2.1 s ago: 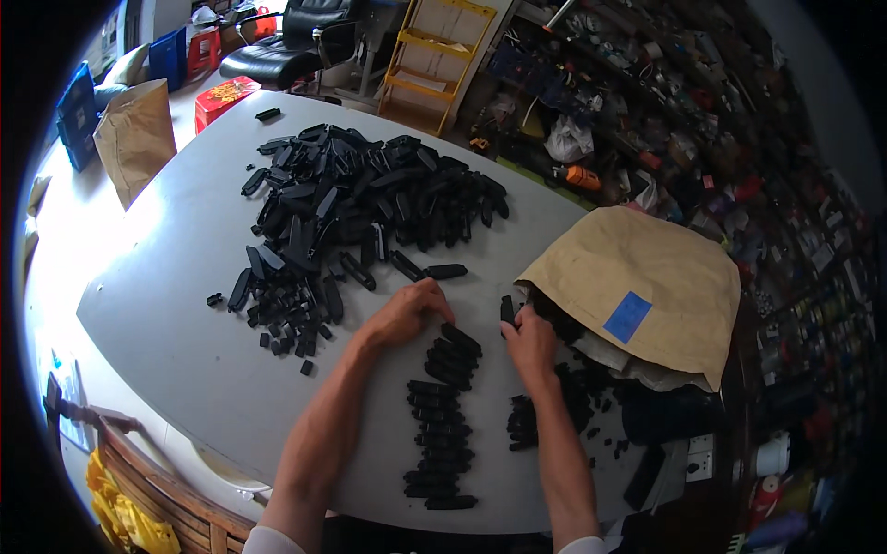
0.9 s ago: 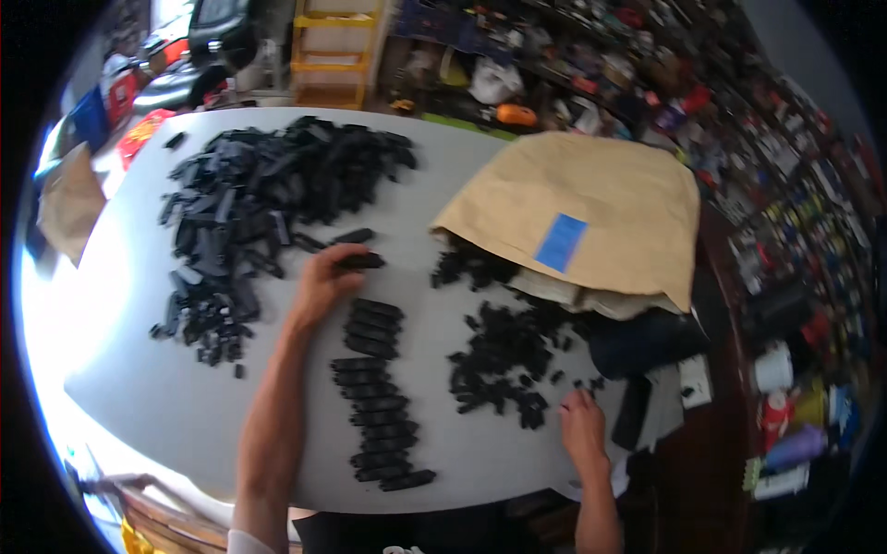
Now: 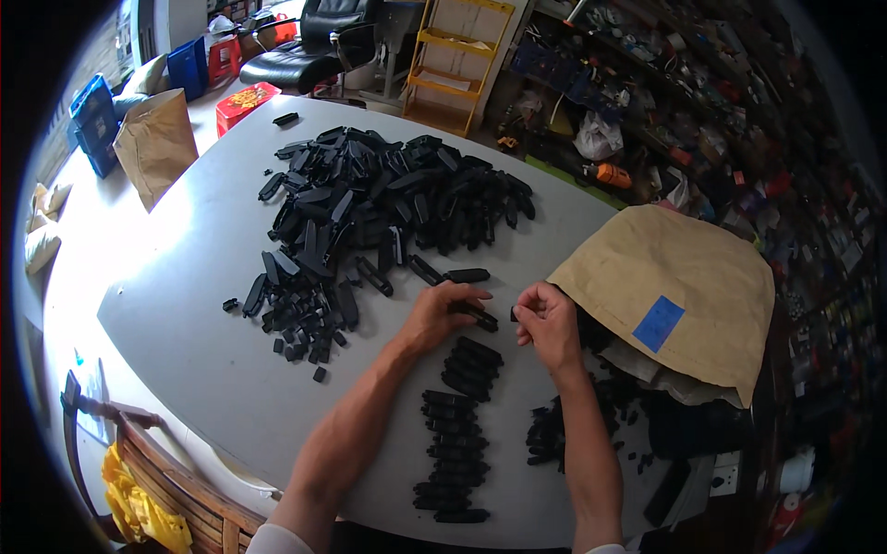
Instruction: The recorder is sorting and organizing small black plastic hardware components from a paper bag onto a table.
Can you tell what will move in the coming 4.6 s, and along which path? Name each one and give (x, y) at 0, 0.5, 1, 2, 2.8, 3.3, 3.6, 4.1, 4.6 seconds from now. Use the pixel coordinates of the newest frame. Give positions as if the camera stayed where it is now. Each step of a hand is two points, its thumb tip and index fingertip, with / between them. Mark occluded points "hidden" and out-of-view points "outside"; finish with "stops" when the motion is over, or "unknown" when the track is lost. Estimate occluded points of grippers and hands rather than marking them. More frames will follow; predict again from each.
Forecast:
small black plastic insert: (514, 314) (496, 320) hidden hidden hidden hidden hidden hidden hidden
small black plastic insert: hidden hidden hidden hidden (534, 347) (497, 322) (496, 321) hidden hidden
left hand: (471, 323)/(485, 298) (467, 332)/(474, 307) (464, 328)/(465, 309) (459, 330)/(459, 311) (462, 331)/(463, 313) stops
right hand: (516, 307)/(516, 309) (497, 309)/(499, 312) (474, 306)/(474, 309) (470, 319)/(483, 316) (531, 350)/(531, 344) (493, 325)/(499, 319) (498, 326)/(505, 321) (498, 316)/(507, 313) (493, 326)/(500, 318)

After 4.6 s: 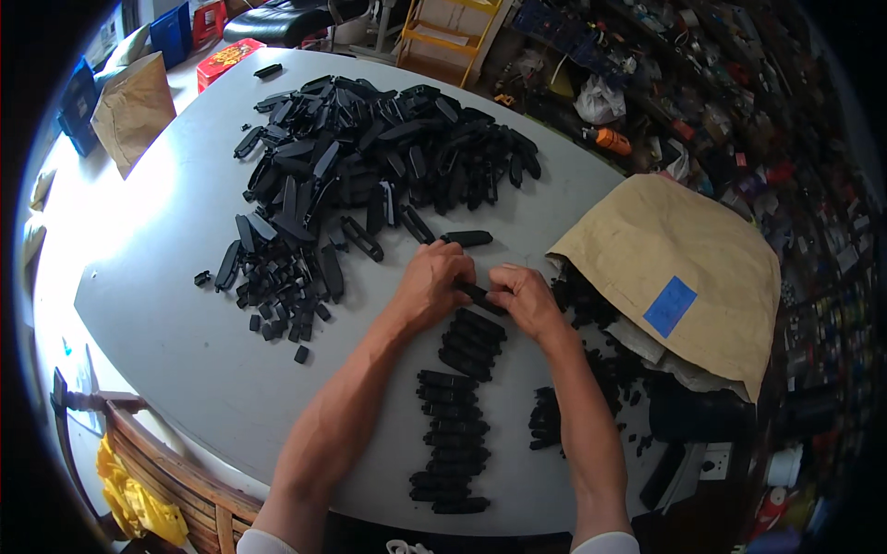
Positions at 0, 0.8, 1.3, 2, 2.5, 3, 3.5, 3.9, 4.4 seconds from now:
oblong black plastic casing: (467, 240) (466, 235) (478, 241) (476, 276) stops
small black plastic insert: hidden hidden (553, 341) (511, 279) (493, 269) (492, 270) hidden hidden hidden
left hand: (463, 303)/(465, 283) (457, 235)/(462, 221) (481, 256)/(485, 230) (462, 281)/(469, 262) (464, 280)/(470, 261) (462, 280)/(468, 262) (462, 282)/(468, 263) (458, 279)/(465, 261) (453, 279)/(462, 260)
right hand: (492, 295)/(501, 286) (536, 380)/(541, 369) (549, 348)/(540, 338) (507, 280)/(501, 270) (490, 274)/(490, 261) (491, 275)/(490, 264) (490, 275)/(492, 269) (487, 274)/(495, 270) (577, 321)/(576, 319)

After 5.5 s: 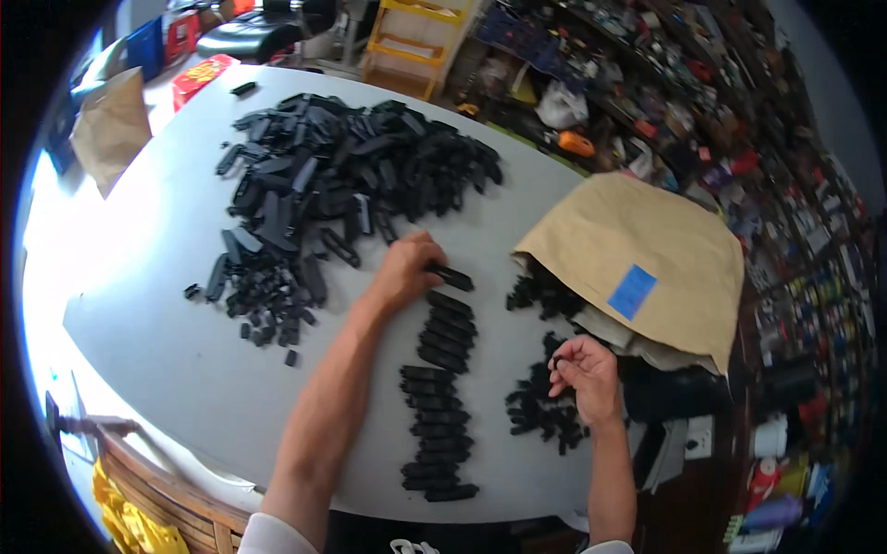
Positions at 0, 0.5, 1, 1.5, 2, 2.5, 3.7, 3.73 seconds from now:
row of black plastic casings: (435, 396) (435, 396) (435, 396) (435, 396) (435, 396) (426, 386) (401, 396) (403, 390)
small black plastic insert: (559, 361) (447, 265) hidden hidden hidden hidden hidden hidden
left hand: (435, 282)/(440, 263) (434, 285)/(435, 265) (435, 284)/(433, 266) (434, 279)/(434, 260) (415, 287)/(423, 251) (451, 491)/(476, 456) (276, 420)/(305, 392) (274, 418)/(289, 379)
right hand: (558, 362)/(557, 353) (446, 267)/(450, 267) (444, 269)/(455, 262) (441, 269)/(458, 266) (438, 266)/(440, 259) (437, 282)/(442, 267) (501, 379)/(510, 374) (515, 383)/(523, 377)

